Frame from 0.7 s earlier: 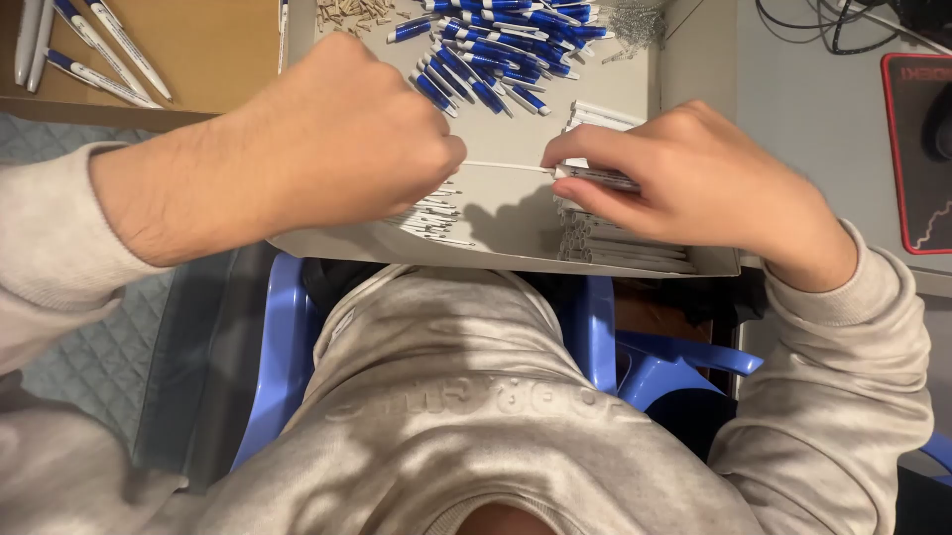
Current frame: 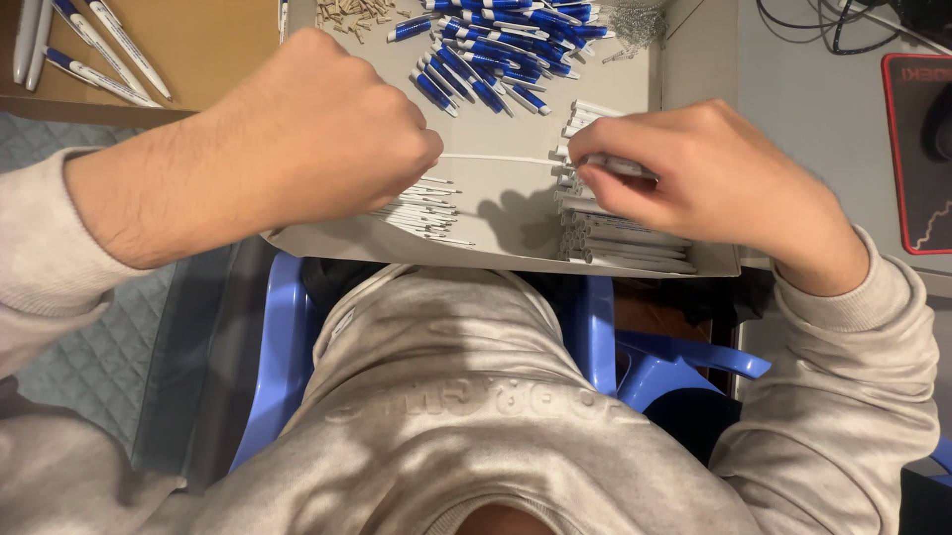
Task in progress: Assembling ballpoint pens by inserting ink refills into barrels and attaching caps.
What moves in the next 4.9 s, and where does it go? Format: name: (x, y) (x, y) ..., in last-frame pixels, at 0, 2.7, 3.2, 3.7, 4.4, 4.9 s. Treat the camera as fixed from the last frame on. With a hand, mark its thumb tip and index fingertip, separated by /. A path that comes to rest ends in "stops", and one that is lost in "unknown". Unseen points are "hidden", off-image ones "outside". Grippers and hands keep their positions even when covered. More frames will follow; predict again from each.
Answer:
white pen barrel: (617, 166) (632, 202) (623, 222) (621, 223) (621, 218) (622, 209)
white ballpoint pen body: (131, 48) (131, 48) (131, 48) (128, 64) (134, 62) (270, 56)
right hand: (591, 171)/(584, 165) (630, 209)/(607, 196) (615, 226)/(597, 219) (618, 226)/(597, 220) (619, 221)/(597, 213) (615, 211)/(600, 205)

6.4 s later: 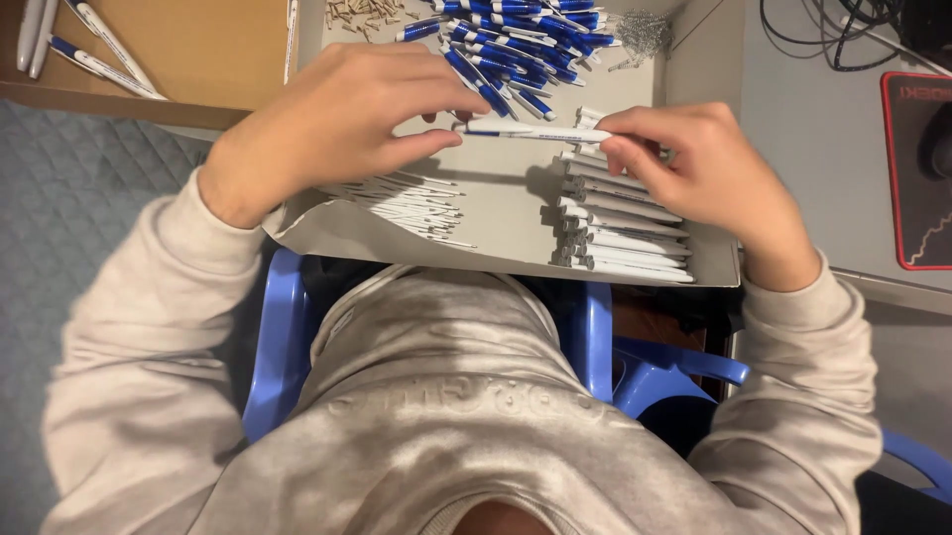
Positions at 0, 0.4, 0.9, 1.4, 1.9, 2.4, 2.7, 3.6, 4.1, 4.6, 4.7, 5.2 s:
blue and white pen cap: (483, 128) (481, 131) (480, 117) (480, 124) (484, 128) (483, 139) (481, 141) (487, 146) (483, 143) (483, 142) (481, 146) (478, 150)
left hand: (456, 136)/(480, 110) (466, 136)/(483, 113) (468, 127)/(479, 111) (469, 132)/(485, 117) (472, 149)/(489, 116) (470, 148)/(481, 136) (468, 148)/(475, 143) (469, 142)/(492, 125) (467, 149)/(486, 138) (460, 147)/(485, 139) (461, 150)/(491, 131) (466, 160)/(487, 141)
right hand: (609, 139)/(603, 151) (610, 135)/(602, 156) (610, 135)/(601, 139) (610, 131)/(598, 137) (612, 128)/(611, 162) (615, 131)/(636, 185) (616, 136)/(630, 183) (608, 134)/(611, 171) (608, 135)/(613, 181) (606, 142)/(602, 167) (606, 140)/(606, 171) (605, 140)/(606, 178)

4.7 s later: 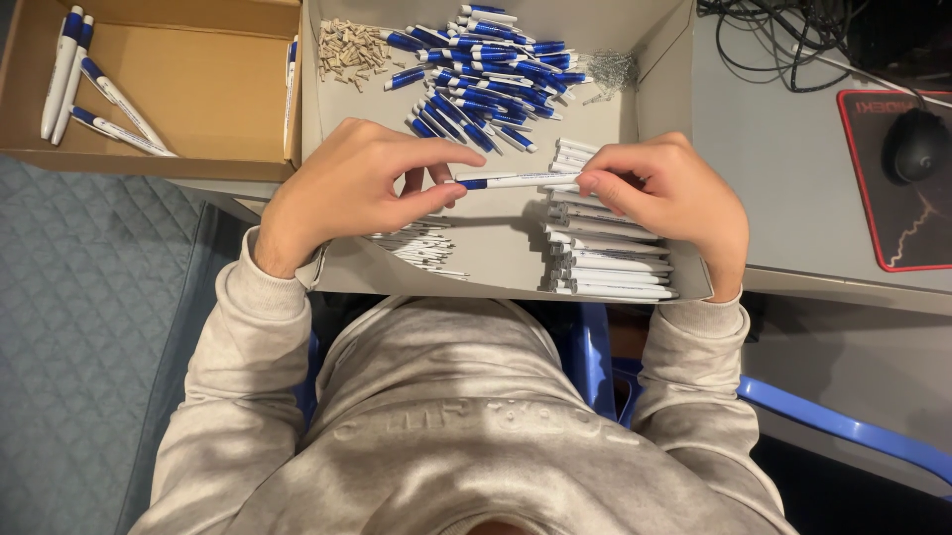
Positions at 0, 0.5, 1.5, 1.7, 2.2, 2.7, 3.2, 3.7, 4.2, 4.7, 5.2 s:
left hand: (452, 188)/(478, 170) (457, 197)/(475, 178) (460, 204)/(475, 181) (456, 196)/(470, 189) (461, 206)/(482, 171) (458, 190)/(471, 184) (461, 199)/(478, 171) (456, 181)/(474, 182) (458, 187)/(473, 171) (460, 186)/(477, 165) (456, 185)/(471, 175)

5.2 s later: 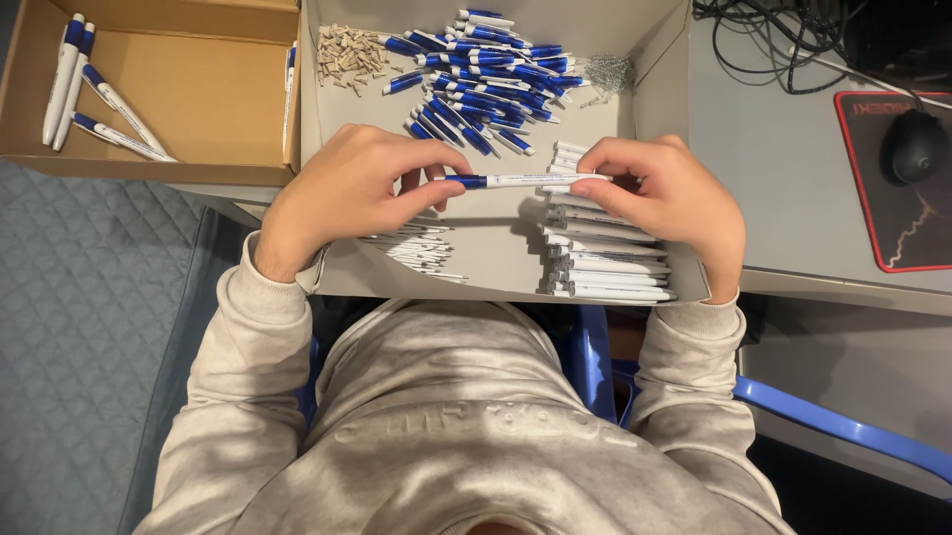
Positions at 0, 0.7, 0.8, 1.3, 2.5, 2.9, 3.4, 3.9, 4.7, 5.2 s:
white ballpoint pen body: (525, 180) (524, 180) (524, 181) (526, 183) (551, 145) (560, 132) (554, 141) (544, 154) (543, 158) (546, 150)
blue and white pen cap: (466, 181) (466, 180) (467, 181) (470, 186) (457, 121) (436, 90) (417, 93) (457, 54) hidden hidden
small beige pen plunger: hidden hidden hidden hidden hidden (507, 112) (501, 124) (488, 141) (486, 145) (492, 133)
left hand: (454, 187)/(469, 177) (453, 190)/(465, 182) (453, 189)/(464, 188) (455, 186)/(454, 204) (434, 127)/(445, 119) (409, 99)/(429, 86) (399, 107)/(414, 90) (435, 63)/(442, 40) (471, 47)/(461, 45) (460, 112)/(461, 92)
right hand: (581, 181)/(580, 188) (583, 178)/(581, 194) (582, 179)/(579, 189) (579, 179)/(574, 184) (592, 159)/(595, 178) (602, 152)/(600, 172) (595, 158)/(601, 178) (589, 170)/(596, 188) stops

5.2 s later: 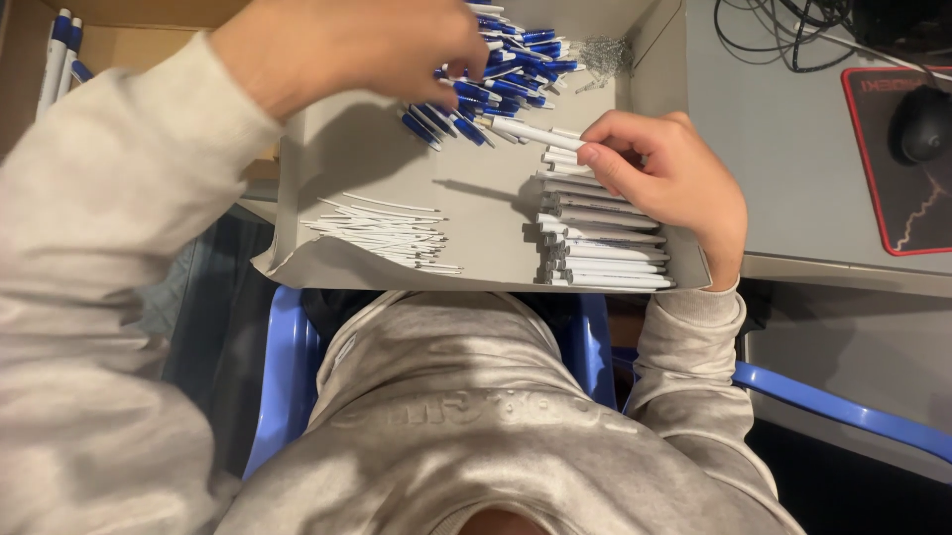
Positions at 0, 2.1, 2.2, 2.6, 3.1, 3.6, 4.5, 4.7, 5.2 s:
white ballpoint pen body: (540, 135) (540, 143) (542, 144) (540, 149) (556, 172) (556, 165) stops
thin white ink refill: hidden hidden hidden hidden hidden (488, 158) (411, 186) (394, 204) (396, 206)
right hand: (584, 151)/(592, 169) (590, 156)/(582, 171) (586, 158)/(588, 171) (578, 164)/(586, 174) (570, 189)/(556, 170) (576, 177)/(563, 165) (579, 171)/(568, 159) (578, 173)/(568, 161) (584, 166)/(561, 161)

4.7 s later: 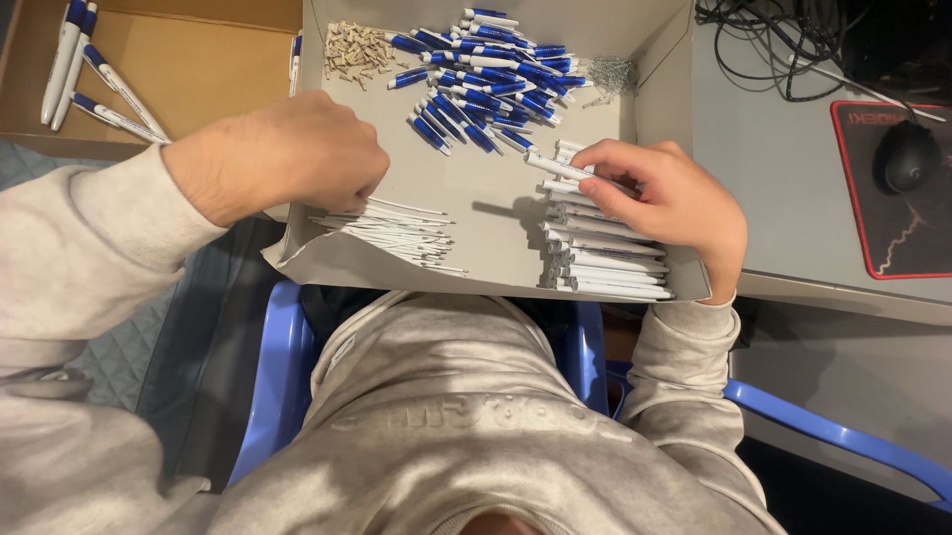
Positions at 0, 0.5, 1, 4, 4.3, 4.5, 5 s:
white pen with blue cap: (121, 120) (121, 120) (121, 120) (121, 120) (121, 120) (145, 122) (201, 127)
left hand: (341, 185)/(321, 192) (385, 194)/(384, 174) (519, 207)/(543, 198) unknown
right hand: (585, 185)/(576, 173) (592, 179)/(570, 172) (597, 183)/(570, 179) (625, 233)/(606, 234) (603, 219)/(596, 225) stops

